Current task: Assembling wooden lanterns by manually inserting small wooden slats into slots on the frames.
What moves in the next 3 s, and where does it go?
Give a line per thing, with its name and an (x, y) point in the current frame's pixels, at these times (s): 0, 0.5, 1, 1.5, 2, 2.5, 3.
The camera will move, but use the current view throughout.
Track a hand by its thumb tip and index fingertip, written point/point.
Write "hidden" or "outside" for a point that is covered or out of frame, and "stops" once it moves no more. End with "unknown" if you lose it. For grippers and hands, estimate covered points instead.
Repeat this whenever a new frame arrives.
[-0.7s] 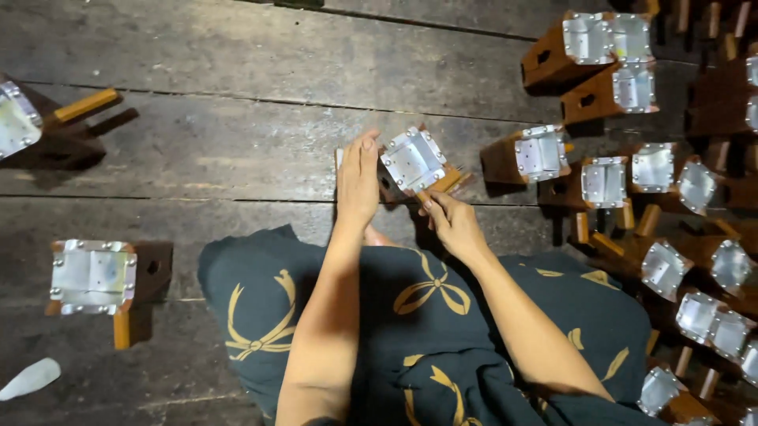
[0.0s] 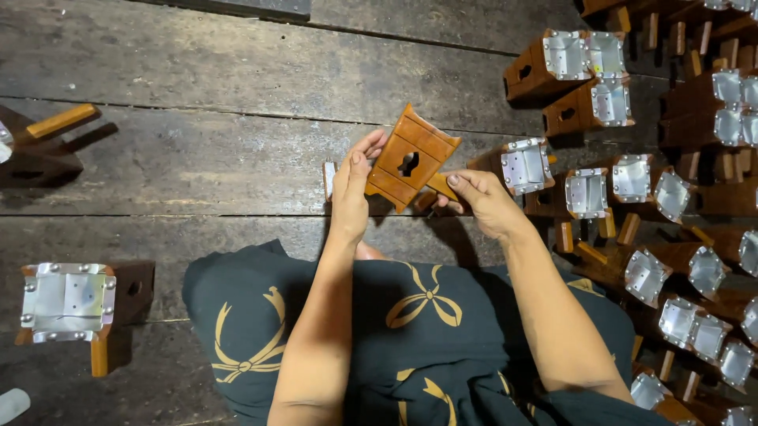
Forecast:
wooden lantern with metal top and handle: (411, 159) (277, 110) (238, 132) (221, 144) stops
wooden lantern with metal top and keyhole cutout: (547, 64) (547, 64) (547, 64) (547, 64) (547, 64) (543, 66) (426, 100)
left hand: (359, 150)/(380, 130) (404, 192)/(401, 185) (423, 199)/(415, 189) (364, 162)/(392, 159) (311, 164)/(343, 151) (350, 201)/(329, 182) (369, 210)/(366, 181)
right hand: (450, 178)/(434, 177) (320, 145)/(312, 141) (273, 168)/(269, 163) (362, 157)/(378, 122) (558, 103)/(517, 106) (534, 83)/(549, 82) (444, 118)/(446, 120)

